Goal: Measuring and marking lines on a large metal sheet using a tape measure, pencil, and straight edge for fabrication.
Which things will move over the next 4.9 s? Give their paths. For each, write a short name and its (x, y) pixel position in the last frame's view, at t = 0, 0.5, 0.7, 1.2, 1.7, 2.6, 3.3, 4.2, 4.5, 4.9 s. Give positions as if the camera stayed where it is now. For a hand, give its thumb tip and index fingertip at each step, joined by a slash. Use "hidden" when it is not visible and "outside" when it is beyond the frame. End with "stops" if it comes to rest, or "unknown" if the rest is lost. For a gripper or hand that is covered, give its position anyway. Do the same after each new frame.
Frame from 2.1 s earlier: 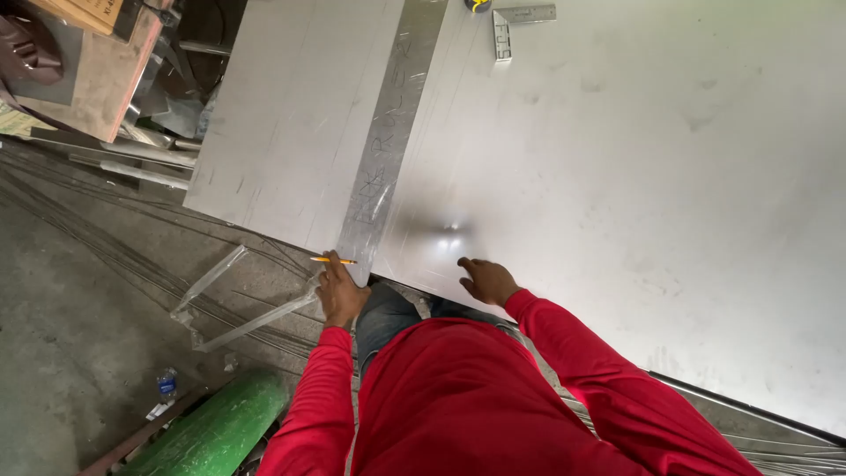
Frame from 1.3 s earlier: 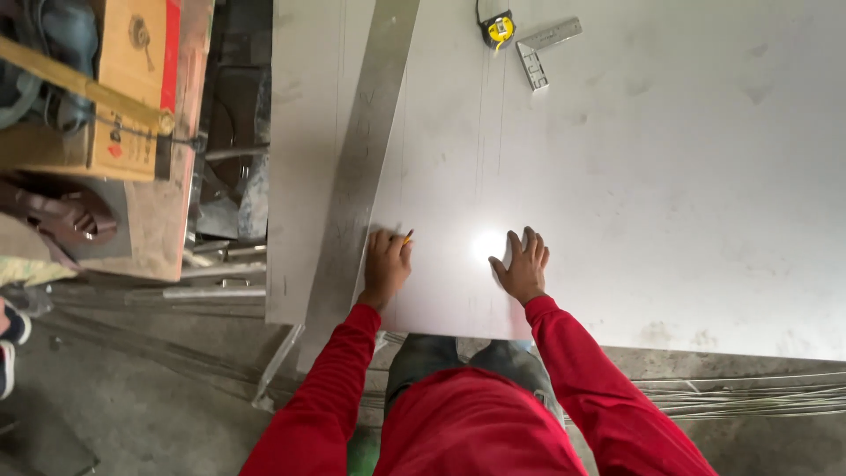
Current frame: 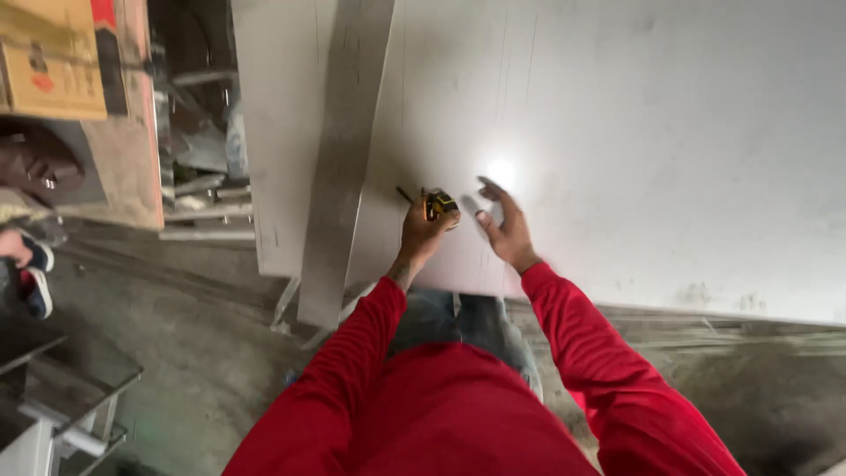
yellow pencil: (424, 198) (433, 283) (400, 273) (342, 247) (375, 245) (376, 243) stops
yellow and black tape measure: (440, 208) (448, 293) (445, 275) (463, 259) (453, 257) (449, 255) (451, 252) (503, 260) stops
left hand: (462, 212)/(446, 198) (446, 294)/(438, 293) (425, 291)/(413, 285) (348, 259)/(342, 250) (382, 257)/(372, 253) (382, 257)/(373, 252) (383, 257)/(374, 250) (384, 255)/(374, 245) stops
right hand: (473, 212)/(483, 179) (431, 306)/(440, 296) (425, 287)/(435, 281) (456, 270)/(465, 257) (443, 270)/(451, 258) (442, 269)/(448, 256) (445, 267)/(446, 257) (492, 272)/(500, 264) (496, 270)/(506, 262) (488, 271)/(507, 263)

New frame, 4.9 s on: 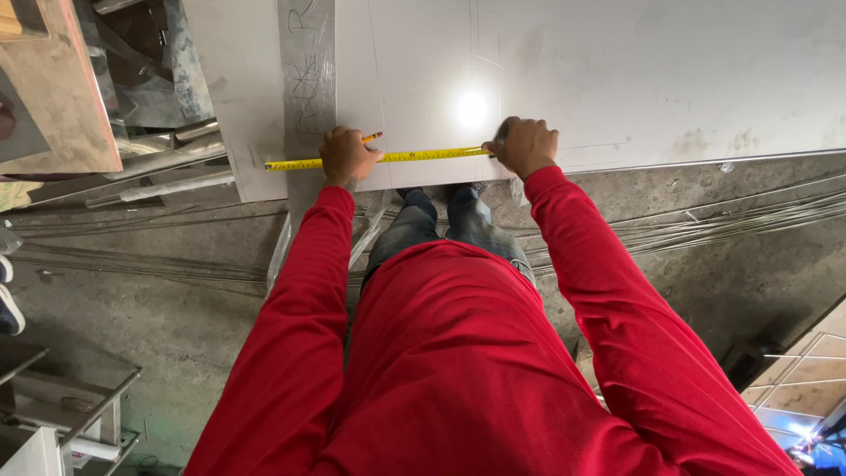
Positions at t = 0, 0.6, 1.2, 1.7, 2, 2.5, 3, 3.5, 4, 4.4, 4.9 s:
yellow pencil: (369, 138) (368, 137) (368, 138) (367, 137) (350, 125) (358, 134) (359, 138) stops
yellow and black tape measure: (502, 141) (478, 141) stops
left hand: (378, 153)/(361, 142) (376, 152)/(365, 146) (377, 153)/(365, 149) (377, 153)/(366, 149) (363, 118)/(364, 127) (384, 129)/(382, 138) (384, 133)/(384, 142) (386, 146)/(387, 142) stops
right hand: (488, 145)/(505, 136) (465, 146)/(484, 135) (463, 144)/(483, 135) (462, 145)/(485, 134) stops

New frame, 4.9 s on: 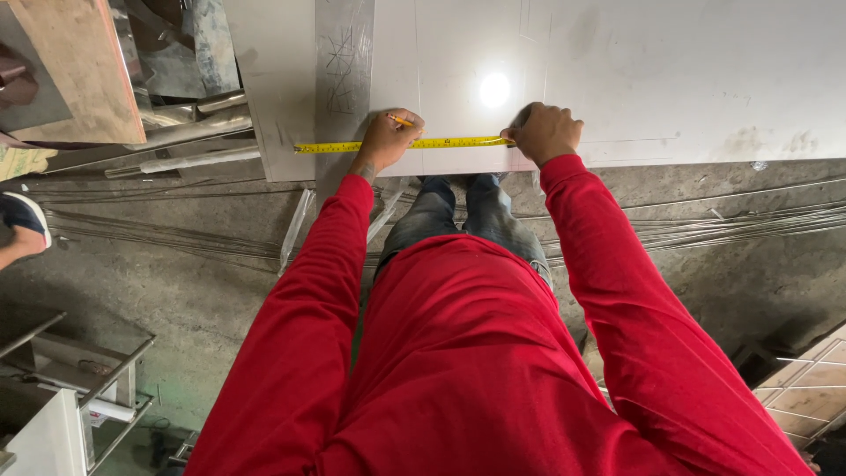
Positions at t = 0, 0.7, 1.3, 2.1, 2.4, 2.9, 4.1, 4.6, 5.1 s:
yellow pencil: (402, 122) (405, 119) (402, 101) (424, 119) (423, 119) (408, 104) (420, 94) (399, 92) (388, 78)
yellow and black tape measure: (518, 130) (518, 129) (519, 129) (520, 129) (520, 127) (519, 128) (520, 127) (520, 127) (547, 126)
left hand: (421, 134)/(426, 125) (423, 137)/(424, 138) (421, 93)/(420, 79) (445, 131)/(448, 127) (445, 133)/(448, 126) (430, 113)/(432, 110) (438, 83)/(435, 60) (431, 141)/(410, 89) (433, 142)/(397, 71)
right hand: (503, 133)/(531, 119) (503, 133)/(533, 120) (502, 134)/(529, 134) (507, 133)/(536, 123) (508, 134)/(536, 124) (508, 133)/(536, 127) (505, 133)/(526, 134) (505, 133)/(526, 134) (530, 132)/(552, 126)

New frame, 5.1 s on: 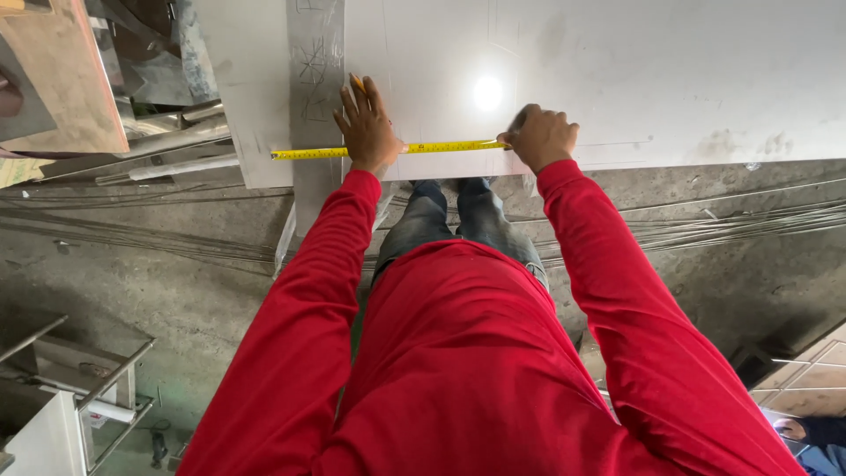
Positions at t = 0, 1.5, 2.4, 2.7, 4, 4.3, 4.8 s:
yellow pencil: (358, 86) (441, 129) (461, 125) (463, 125) (468, 122) (456, 104) (446, 121)
left hand: (406, 147)/(366, 78) (443, 160)/(452, 129) (480, 129)/(479, 137) (479, 131)/(481, 133) (472, 132)/(477, 133) (480, 92)/(482, 86) (467, 126)/(468, 125)

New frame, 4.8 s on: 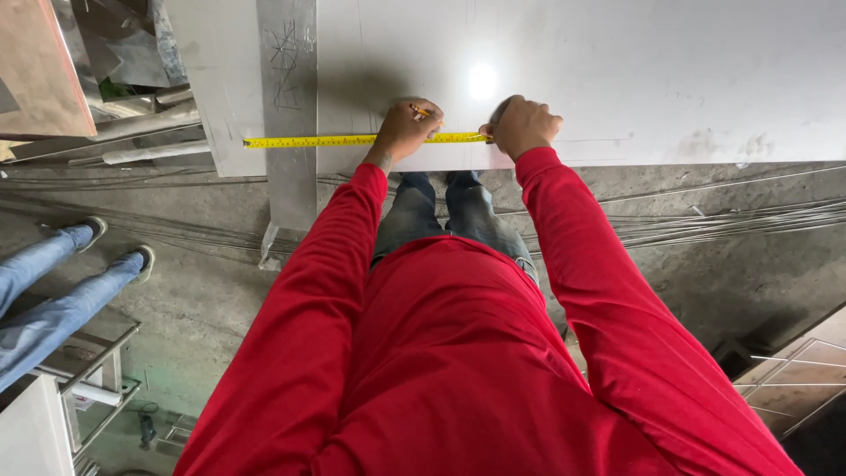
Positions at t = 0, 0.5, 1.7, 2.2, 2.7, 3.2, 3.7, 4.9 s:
yellow pencil: (420, 112) (417, 114) (418, 116) (394, 85) (369, 132) (312, 119) outside outside
yellow and black tape measure: (497, 124) (496, 125) (497, 125) (498, 124) (500, 124) (524, 109) outside outside
left hand: (442, 119)/(444, 117) (432, 124)/(435, 131) (435, 126)/(433, 131) (412, 73)/(417, 63) (373, 123)/(368, 105) (329, 117)/(311, 98) outside outside
right hand: (490, 131)/(515, 120) (485, 131)/(517, 118) (487, 132)/(515, 120) (481, 130)/(511, 130) (495, 133)/(518, 130) (505, 119)/(511, 118) outside outside

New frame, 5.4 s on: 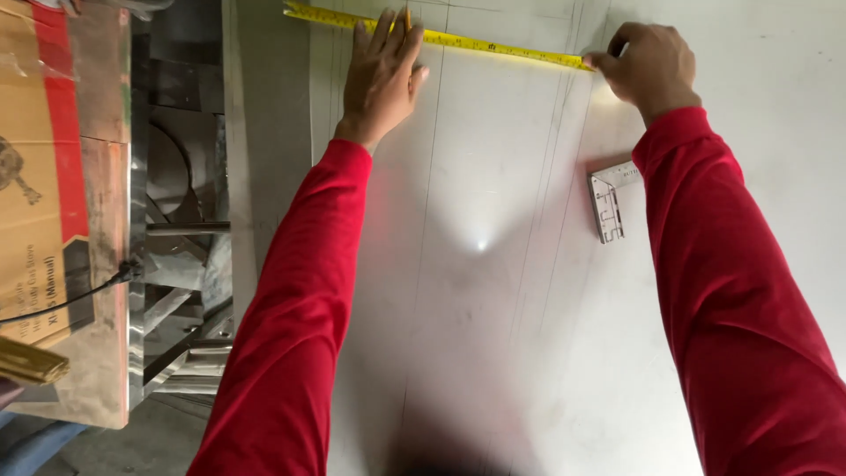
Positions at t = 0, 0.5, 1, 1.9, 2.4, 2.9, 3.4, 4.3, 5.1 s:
yellow pencil: (408, 24) (409, 24) (418, 27) (419, 22) (418, 21) (418, 20) outside outside outside
yellow and black tape measure: (617, 53) (599, 35) (581, 40) stops
left hand: (421, 66)/(419, 28) (421, 47)/(424, 20) (420, 48)/(427, 38) (417, 48)/(428, 38) (415, 47)/(428, 40) (423, 51)/(430, 43) outside/(450, 8) outside/(447, 22) outside/(465, 14)
right hand: (585, 56)/(613, 63) (563, 44)/(600, 53) (549, 47)/(581, 57) stops

